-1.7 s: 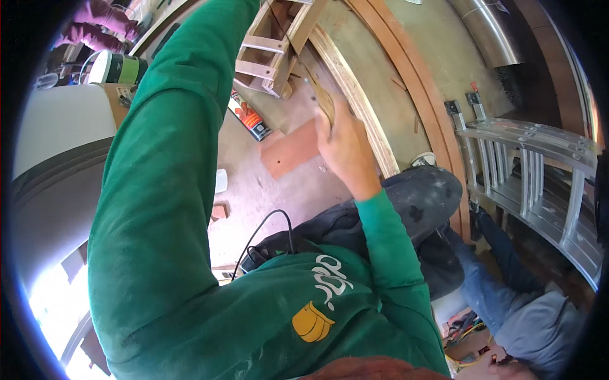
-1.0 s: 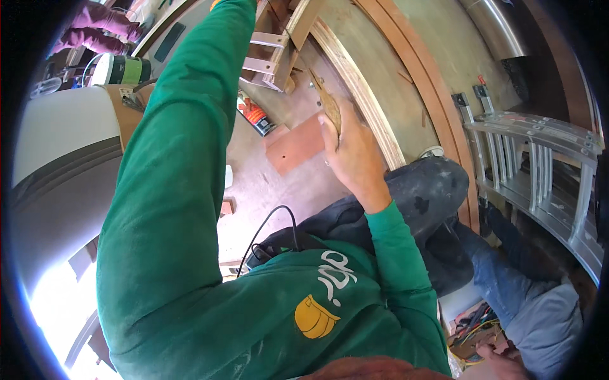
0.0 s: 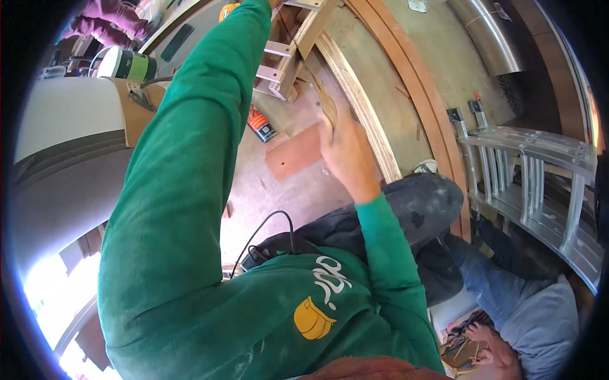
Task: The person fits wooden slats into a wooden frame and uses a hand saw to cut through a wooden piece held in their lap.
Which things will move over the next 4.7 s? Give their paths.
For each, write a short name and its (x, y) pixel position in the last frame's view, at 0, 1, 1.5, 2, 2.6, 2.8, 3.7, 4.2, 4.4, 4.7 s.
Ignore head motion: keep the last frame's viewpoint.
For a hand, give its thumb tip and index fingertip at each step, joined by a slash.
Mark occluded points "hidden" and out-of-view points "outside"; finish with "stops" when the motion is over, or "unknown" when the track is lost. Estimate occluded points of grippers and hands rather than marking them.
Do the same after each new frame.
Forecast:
hand saw with wooden handle: (308, 72) (295, 69) (312, 75) (325, 107) (321, 94) (299, 78) (324, 115) (327, 122) (303, 66) (336, 132)
ladder-like wooden frame: (290, 40) (289, 21) (301, 25) (302, 27) (299, 27) (279, 25) (284, 40) (287, 34) (287, 29) (299, 34)
left hand: outside outside outside outside outside outside outside stops
right hand: (324, 130)/(335, 112) (306, 107)/(318, 91) (319, 122)/(328, 101) (336, 154)/(346, 133) (333, 147)/(345, 125) (316, 132)/(327, 111) (336, 163)/(346, 143) (340, 180)/(353, 154) (317, 118)/(329, 98) (348, 195)/(359, 171)

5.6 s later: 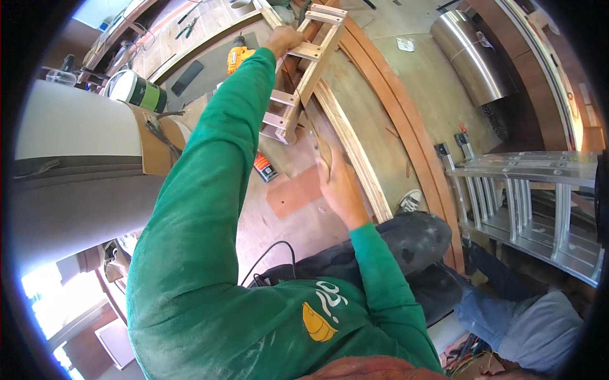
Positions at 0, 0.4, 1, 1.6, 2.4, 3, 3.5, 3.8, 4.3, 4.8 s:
hand saw with wooden handle: (311, 125) (320, 130) (303, 116) (317, 125) (327, 162) (329, 168) (372, 261) (329, 259) (329, 214) (362, 201)
ladder-like wooden frame: (300, 72) (310, 74) (293, 73) (308, 73) (305, 76) (303, 73) (292, 64) (303, 70) (297, 76) (286, 71)
left hand: (306, 42)/(294, 40) (316, 43)/(304, 41) (309, 40)/(300, 39) (313, 39)/(307, 40) (309, 38)/(302, 38) (313, 42)/(302, 39) (299, 37)/(292, 35) (308, 44)/(302, 40) (318, 47)/(301, 43) (293, 37)/(278, 41)
right hand: (322, 167)/(330, 148) (329, 172)/(337, 153) (320, 158)/(328, 143) (327, 169)/(335, 152) (339, 205)/(347, 186) (344, 222)/(353, 203) (400, 323)/(407, 304) (388, 295)/(385, 277) (387, 224)/(383, 226) (420, 229)/(395, 225)

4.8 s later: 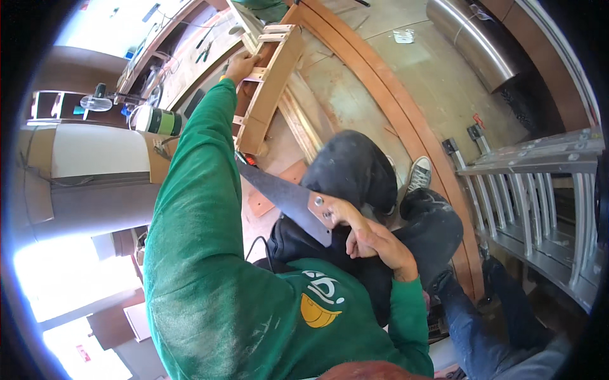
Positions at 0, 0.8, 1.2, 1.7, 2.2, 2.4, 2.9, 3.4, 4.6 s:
ladder-like wooden frame: (264, 87) (273, 86) (263, 85) (263, 85) (264, 85) (262, 84) (262, 83) (258, 95) (258, 103)
left hand: (260, 56)/(253, 62) (245, 76)/(236, 73) (240, 114)/(232, 106) (243, 113)/(234, 107) (242, 114)/(232, 108) (242, 113)/(232, 107) (262, 104)/(239, 89) (240, 137)/(234, 113) (256, 101)/(255, 107)
right hand: (358, 231)/(343, 227) (372, 183)/(355, 193) (373, 176)/(362, 195) (373, 176)/(363, 194) (374, 177)/(363, 194) (372, 174)/(362, 194) (401, 161)/(392, 169) (362, 93)/(363, 99) (304, 41)/(307, 56)

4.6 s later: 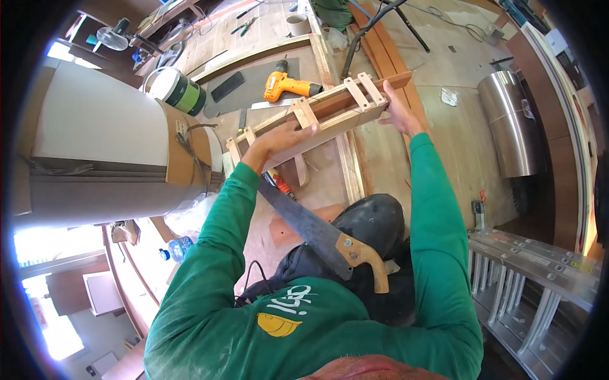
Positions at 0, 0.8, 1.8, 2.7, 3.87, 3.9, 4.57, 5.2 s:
thin reddish-brown slat: (335, 101) (335, 101) (335, 101) (335, 101) (335, 101) (335, 101) (431, 98) (476, 195)
pale wooden strip: (383, 103) (431, 105) (252, 249) hidden hidden hidden (251, 254) (251, 254)
left hand: (319, 130)/(305, 126) (293, 135)/(287, 117) (257, 246)/(255, 240) (274, 223)/(271, 212) (281, 233)/(276, 221) (280, 233)/(274, 221) (276, 231)/(269, 219) (244, 162)/(246, 152)
right hand: (382, 83)/(371, 92) (463, 110)/(459, 105) (381, 235)/(389, 217) (455, 256)/(455, 248) (428, 136)/(431, 119) (418, 119)/(418, 100) (485, 127)/(488, 125) (470, 218)/(475, 216)

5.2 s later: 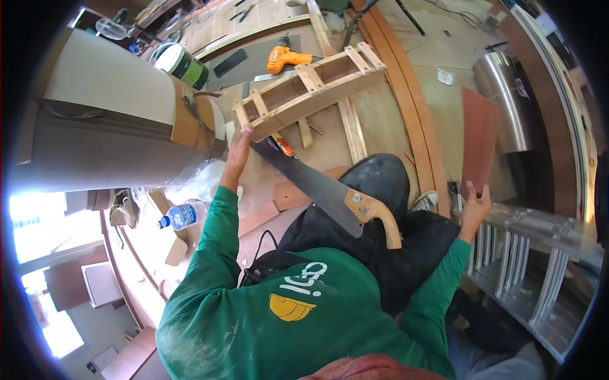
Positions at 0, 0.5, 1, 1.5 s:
ladder-like wooden frame: (309, 90) (327, 79) (393, 100) (354, 76)
thin reddish-brown slat: (479, 141) (483, 157) (489, 164) (507, 171)
left hand: (249, 127)/(249, 120) (282, 96)/(277, 86) (411, 89)/(396, 66) (331, 44)/(323, 35)
right hand: (472, 183)/(477, 181) (474, 198)/(478, 198) (476, 198)/(479, 200) (481, 197)/(484, 197)

